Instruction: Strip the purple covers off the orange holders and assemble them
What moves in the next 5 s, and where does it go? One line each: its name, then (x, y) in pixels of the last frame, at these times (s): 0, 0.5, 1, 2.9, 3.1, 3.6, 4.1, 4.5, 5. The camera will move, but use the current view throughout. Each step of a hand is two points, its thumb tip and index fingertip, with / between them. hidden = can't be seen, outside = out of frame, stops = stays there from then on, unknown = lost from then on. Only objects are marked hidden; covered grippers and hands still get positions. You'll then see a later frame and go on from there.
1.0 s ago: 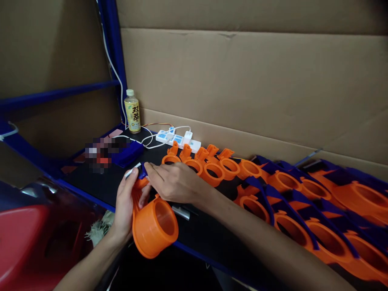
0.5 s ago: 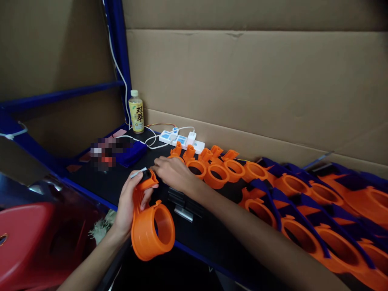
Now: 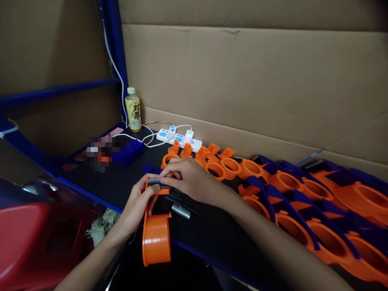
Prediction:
orange tape holder: (156, 230) (152, 226) (159, 232) (259, 159) (255, 160) stops
orange tape holder: (283, 182) (283, 182) (283, 182) (283, 182) (283, 182) (283, 182) (293, 176) (325, 154) (182, 223)
large purple cover: (281, 168) (281, 168) (281, 168) hidden hidden hidden hidden (316, 136) (191, 198)
small purple cover: hidden hidden hidden hidden hidden hidden hidden (293, 124) (165, 182)
serrated metal blade: (155, 182) (176, 208) (181, 211) hidden hidden hidden hidden hidden hidden
black plastic strip: (156, 186) (154, 178) (164, 185) hidden hidden hidden hidden hidden hidden
left hand: (158, 181)/(161, 179) (153, 176)/(157, 176) (164, 180)/(166, 179) (161, 180)/(171, 180) (163, 181)/(173, 183) (165, 183)/(174, 185) (167, 184)/(176, 187) (173, 188)/(183, 187) (167, 186)/(164, 177)
right hand: (163, 175)/(160, 177) (184, 211)/(180, 214) (181, 198)/(174, 187) (259, 161)/(260, 149) (255, 162)/(254, 150) (279, 160)/(281, 151) (285, 175)/(288, 160) (302, 157)/(322, 141) (182, 207)/(183, 188)

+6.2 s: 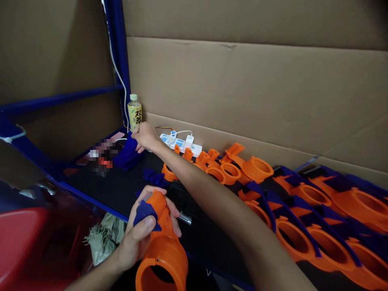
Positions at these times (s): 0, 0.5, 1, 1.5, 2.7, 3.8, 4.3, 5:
orange tape holder: (162, 251) (162, 249) (162, 233) (159, 230) (145, 221) (153, 229) (152, 230) (162, 244)
small purple cover: (145, 214) (147, 210) (150, 190) (150, 178) hidden hidden hidden hidden
serrated metal blade: hidden hidden hidden (146, 172) (130, 168) (171, 184) (176, 213) (180, 215)
black plastic strip: hidden hidden hidden hidden (134, 173) (153, 184) (155, 184) (171, 195)
left hand: (155, 213)/(165, 194) (155, 210)/(165, 193) (143, 184)/(156, 176) (147, 175)/(151, 181) (131, 169)/(139, 175) (158, 181)/(157, 183) (159, 181)/(159, 183) (175, 191)/(171, 192)
right hand: (129, 135)/(129, 137) (130, 145)/(133, 144) (138, 140)/(138, 146) (158, 186)/(153, 171) unknown

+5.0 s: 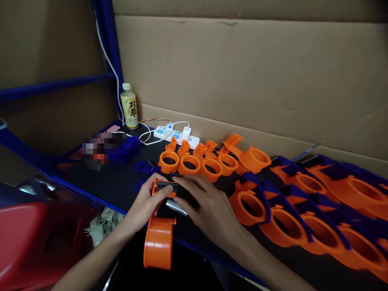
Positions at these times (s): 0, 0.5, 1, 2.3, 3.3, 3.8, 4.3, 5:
orange tape holder: (158, 234) (157, 226) (159, 229) (213, 201) (275, 173) stops
orange tape holder: (306, 183) (306, 183) (306, 183) (306, 183) (310, 183) (299, 179) (299, 177) (299, 173)
large purple cover: (303, 170) (303, 170) (303, 170) (303, 170) hidden hidden hidden (304, 160)
black plastic strip: (167, 187) (190, 186) (186, 187) hidden hidden hidden hidden hidden
left hand: (171, 183)/(167, 184) (161, 175)/(160, 181) (163, 176)/(164, 183) (157, 177)/(163, 170) (164, 180)/(175, 184) (165, 181)/(177, 187) (166, 181)/(178, 188) (169, 182)/(181, 189)
right hand: (180, 196)/(175, 180) (201, 186)/(199, 183) (194, 192)/(191, 183) (223, 218)/(224, 179) (299, 168)/(303, 159) (302, 182)/(295, 160) unknown

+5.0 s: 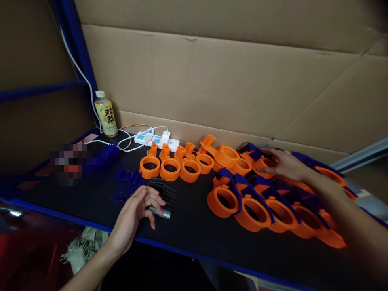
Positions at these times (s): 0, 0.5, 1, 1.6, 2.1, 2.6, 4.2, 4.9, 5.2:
orange tape holder: (263, 164) (282, 143) (179, 229) (167, 249) (143, 251) (128, 263) (138, 258) stops
large purple cover: (262, 153) (288, 130) (182, 204) (168, 201) (157, 170) (118, 178) (127, 164) hidden hidden
small purple cover: (249, 149) (281, 123) (158, 194) (152, 197) (120, 201) (116, 231) (134, 224) stops
serrated metal blade: hidden hidden hidden hidden hidden (120, 208) (138, 203) stops
left hand: (147, 187)/(159, 192) (149, 189)/(162, 193) (160, 195)/(162, 185) (156, 198)/(155, 195) (126, 198)/(138, 189) (115, 235)/(136, 202) (134, 222)/(151, 199) (138, 225)/(154, 203) (139, 225)/(156, 201)
right hand: (260, 167)/(260, 150) (279, 146)/(295, 126) (171, 240)/(173, 197) (176, 214)/(165, 209) (153, 148)/(152, 145) (124, 157)/(123, 153) (136, 150)/(141, 147) (113, 181)/(111, 176) (113, 174)/(110, 174)

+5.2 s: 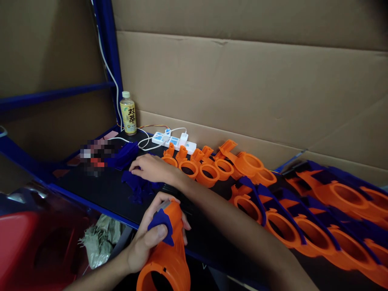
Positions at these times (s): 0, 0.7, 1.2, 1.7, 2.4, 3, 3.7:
orange tape holder: (165, 259) (178, 240) (167, 250) (169, 271) (167, 245) (154, 240) (162, 243)
small purple cover: (161, 225) (166, 193) (177, 174) (122, 191) hidden hidden hidden
serrated metal blade: (164, 205) (155, 194) (149, 188) (175, 218) (155, 189) (172, 212) (176, 213)
black plastic strip: hidden hidden (156, 190) (173, 229) (155, 194) (150, 186) (191, 188)
left hand: (166, 225)/(179, 203) (157, 185)/(163, 182) (153, 184)/(156, 196) (172, 218)/(181, 222) (163, 189)/(164, 188) (152, 183)/(157, 183) (165, 187)/(168, 189)
right hand: (134, 171)/(130, 171) (172, 202)/(166, 186) (187, 176)/(180, 174) (122, 189)/(126, 190) (162, 186)/(160, 188) (181, 217)/(176, 219) (198, 191)/(195, 185)

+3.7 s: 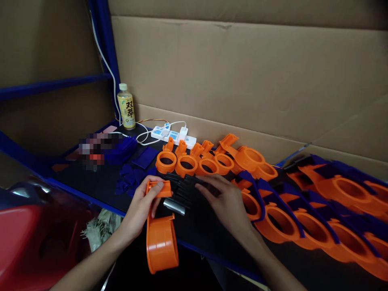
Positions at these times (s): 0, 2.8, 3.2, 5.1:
orange tape holder: (160, 236) (291, 177) stops
orange tape holder: (345, 192) (339, 173) (213, 223) (170, 240)
large purple cover: (341, 171) (344, 154) (208, 196) hidden
left hand: (163, 181)/(166, 183) (171, 193)/(183, 199) (178, 205)/(185, 183) (146, 202)/(163, 183)
right hand: (197, 185)/(194, 179) (331, 172)/(354, 153) (219, 238)/(224, 191) unknown

